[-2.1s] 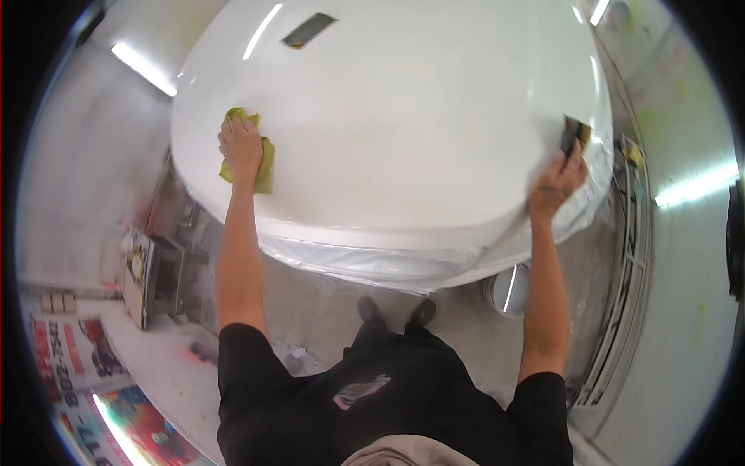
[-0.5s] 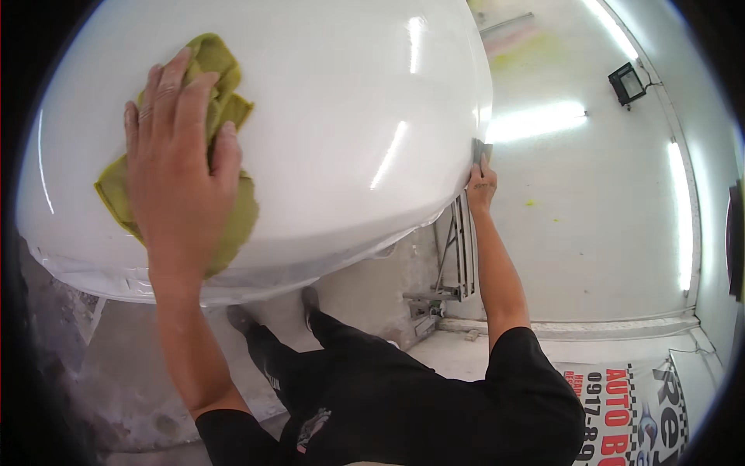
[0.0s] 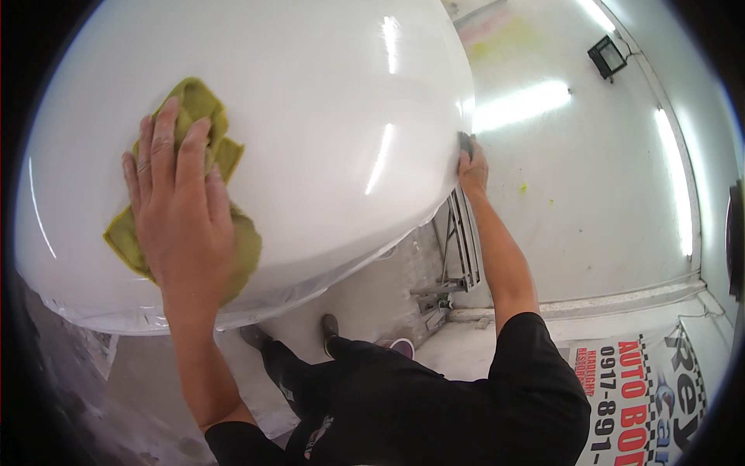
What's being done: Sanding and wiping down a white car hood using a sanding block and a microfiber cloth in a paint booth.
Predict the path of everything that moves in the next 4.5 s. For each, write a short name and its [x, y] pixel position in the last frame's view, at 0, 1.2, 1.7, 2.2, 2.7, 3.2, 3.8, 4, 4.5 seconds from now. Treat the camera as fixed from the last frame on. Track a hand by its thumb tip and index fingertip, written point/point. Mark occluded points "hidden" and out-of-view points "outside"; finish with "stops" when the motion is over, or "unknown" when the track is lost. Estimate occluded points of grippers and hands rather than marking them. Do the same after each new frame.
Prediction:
yellow-green microfiber cloth: [192, 192] [171, 202] [170, 204] [178, 201] [178, 202] [157, 200] [176, 181] [279, 129] [436, 115]
sanding block wrapped in gray sandpaper: [467, 146] [468, 130] [468, 130] [468, 130] [468, 130] [468, 130] [468, 130] [465, 129] [483, 135]
left hand: [194, 176]/[194, 129] [180, 178]/[184, 124] [180, 178]/[182, 125] [188, 174]/[192, 121] [192, 167]/[189, 124] [186, 158]/[182, 115] [229, 126]/[214, 89] [341, 97]/[330, 66] [462, 119]/[462, 105]
right hand: [462, 151]/[470, 140] [433, 88]/[439, 106] [362, 139]/[379, 162] [430, 86]/[440, 100] [346, 182]/[373, 204] [566, 437]/[587, 415] [482, 151]/[492, 137] [456, 136]/[466, 121] [477, 140]/[479, 128]

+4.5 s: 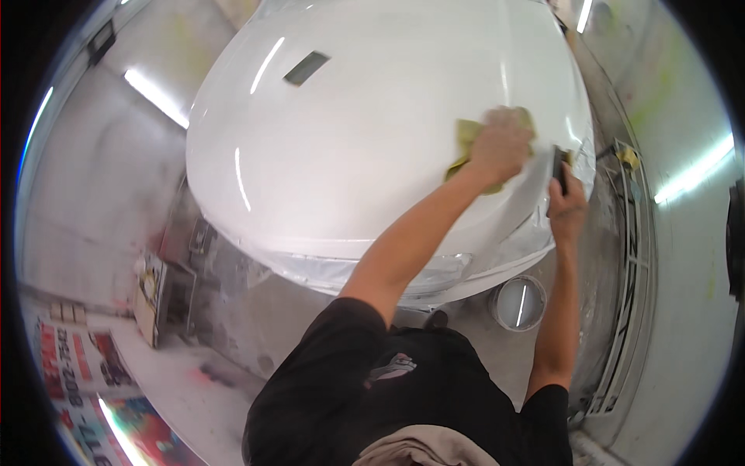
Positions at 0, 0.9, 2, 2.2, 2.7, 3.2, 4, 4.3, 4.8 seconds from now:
yellow-green microfiber cloth: [489, 149] [497, 158] [497, 158] [497, 158] [500, 159] [424, 165] [505, 313] [506, 300] [511, 317]
sanding block wrapped in gray sandpaper: [560, 172] [313, 184] [246, 183] [250, 182] [255, 174] [357, 142] [288, 154] [301, 149] [326, 142]
dark sandpaper sheet: [306, 68] [306, 68] [403, 22] [517, 32] [542, 82] stops
left hand: [525, 150]/[529, 132] [295, 192]/[320, 151] [247, 179]/[253, 162] [242, 183]/[249, 166] [252, 170]/[254, 157] [359, 161]/[360, 141] [303, 160]/[290, 154] [328, 144]/[308, 135] [311, 150]/[295, 140]
right hand: [557, 182]/[567, 165] [345, 163]/[318, 174] [430, 10]/[430, 15] [529, 41]/[529, 40] [493, 134]/[510, 118] [434, 155]/[432, 142] [514, 313]/[517, 308] [509, 305]/[512, 301] [521, 316]/[520, 313]

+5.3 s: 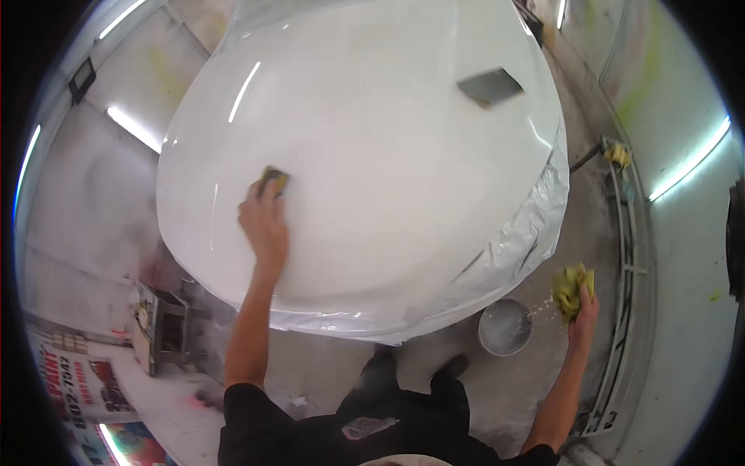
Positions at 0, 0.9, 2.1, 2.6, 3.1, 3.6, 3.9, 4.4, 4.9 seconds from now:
yellow-green microfiber cloth: [572, 290] [352, 104] [349, 100] [345, 102] [346, 101] [348, 101] [357, 101] [356, 100] [351, 100]
sanding block wrapped in gray sandpaper: [271, 185] [267, 189] [236, 123] [232, 145] [236, 146] [242, 143] [270, 114] [277, 91] [275, 77]
left hand: [282, 202]/[276, 183] [266, 188]/[275, 174] [232, 132]/[238, 124] [228, 155]/[233, 145] [231, 152]/[239, 142] [241, 148]/[246, 139] [263, 127]/[267, 118] [274, 106]/[280, 97] [275, 89]/[282, 81]
right hand: [587, 286]/[580, 276] [380, 123]/[368, 104] [371, 123]/[361, 102] [377, 120]/[363, 101] [373, 122]/[363, 103] [371, 126]/[362, 107] [371, 129]/[366, 110] [363, 128]/[362, 111] [360, 128]/[359, 111]

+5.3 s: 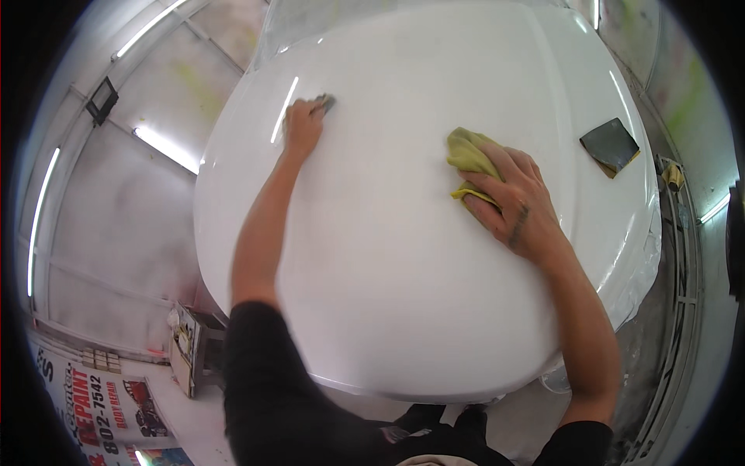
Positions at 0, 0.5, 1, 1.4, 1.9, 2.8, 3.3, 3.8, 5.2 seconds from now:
yellow-green microfiber cloth: [471, 163] [476, 165] [485, 163] [503, 160] [566, 188] [577, 176] [569, 166] [574, 158] [596, 170]
sanding block wrapped in gray sandpaper: [319, 107] [349, 111] [371, 132] [390, 219] [408, 201] [464, 105] [475, 79] [466, 64] [530, 118]
left hand: [326, 117]/[329, 112] [352, 122]/[356, 119] [369, 144]/[378, 133] [387, 214]/[404, 202] [405, 202]/[420, 189] [461, 121]/[467, 114] [474, 97]/[476, 91] [478, 86]/[482, 79] [518, 142]/[532, 137]
right hand: [481, 201]/[476, 177] [484, 203]/[481, 179] [487, 201]/[488, 184] [501, 194]/[503, 178] [572, 207]/[566, 190] [580, 195]/[577, 168] [573, 186]/[570, 167] [582, 189]/[576, 171] [600, 182]/[596, 162]

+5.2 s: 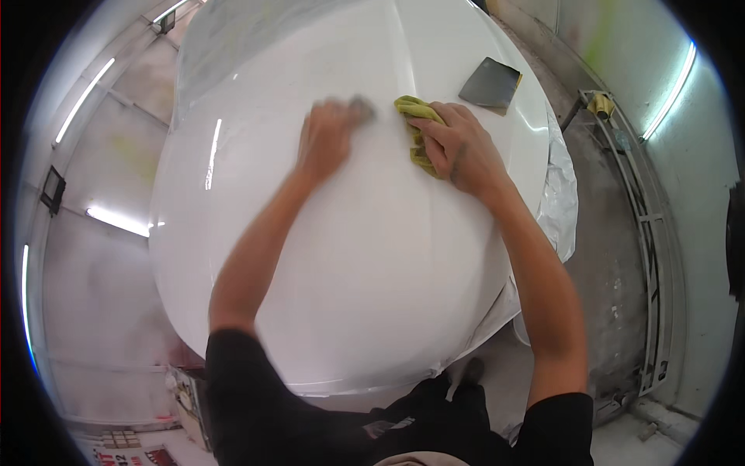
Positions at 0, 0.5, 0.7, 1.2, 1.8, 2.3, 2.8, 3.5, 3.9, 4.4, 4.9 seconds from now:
yellow-green microfiber cloth: [420, 133] [430, 128] [430, 123] [434, 139] [459, 142] [459, 141] [452, 139] [449, 137] [457, 139] [454, 142] [451, 141]
sanding block wrapped in gray sandpaper: [355, 113] [367, 123] [369, 73] [373, 69] [400, 115] [405, 110] [398, 103] [395, 236] [392, 169] [365, 140] [350, 124]
left hand: [349, 138]/[362, 129] [363, 131]/[369, 123] [379, 88]/[378, 82] [381, 85]/[382, 78] [397, 130]/[401, 119] [399, 123]/[408, 116] [399, 120]/[406, 110] [388, 226]/[405, 215] [384, 184]/[398, 171] [363, 156]/[367, 145] [349, 137]/[350, 134]
right hand: [429, 142]/[418, 126] [441, 127]/[425, 112] [446, 130]/[432, 112] [452, 144]/[437, 129] [463, 151]/[453, 134] [469, 147]/[453, 129] [464, 146]/[452, 130] [466, 142]/[452, 125] [465, 147]/[457, 131] [465, 149]/[451, 133] [461, 150]/[448, 133]

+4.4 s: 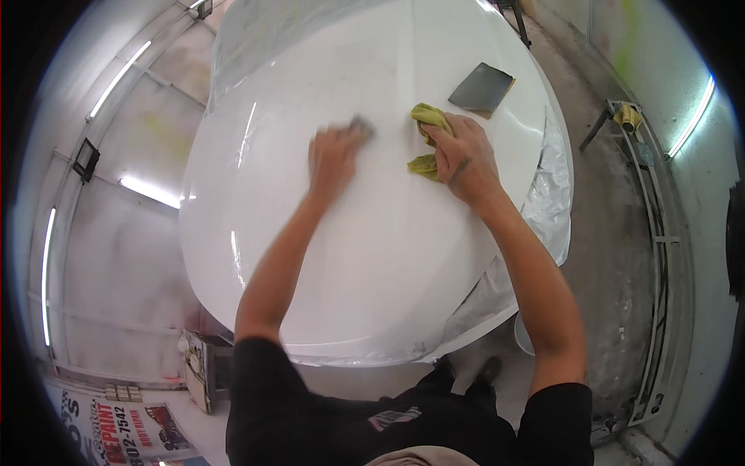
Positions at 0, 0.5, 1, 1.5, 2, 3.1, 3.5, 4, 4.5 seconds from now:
yellow-green microfiber cloth: [430, 137] [426, 136] [415, 136] [407, 136] [412, 133] [425, 137] [405, 134] stops
sanding block wrapped in gray sandpaper: [355, 133] [343, 117] [323, 106] [321, 85] [337, 71] [375, 100] [361, 63] [346, 78] [332, 85]
left hand: [352, 147]/[356, 137] [342, 130]/[344, 126] [326, 118]/[327, 114] [333, 95]/[329, 101] [342, 82]/[347, 74] [370, 114]/[378, 107] [372, 78]/[371, 76] [358, 90]/[361, 85] [341, 102]/[342, 96]
right hand: [440, 145]/[426, 129] [435, 146]/[423, 129] [427, 146]/[418, 126] [424, 140]/[414, 127] [425, 143]/[415, 129] [436, 145]/[423, 132] [423, 145]/[411, 130] [418, 137]/[409, 125] [418, 137]/[408, 125]

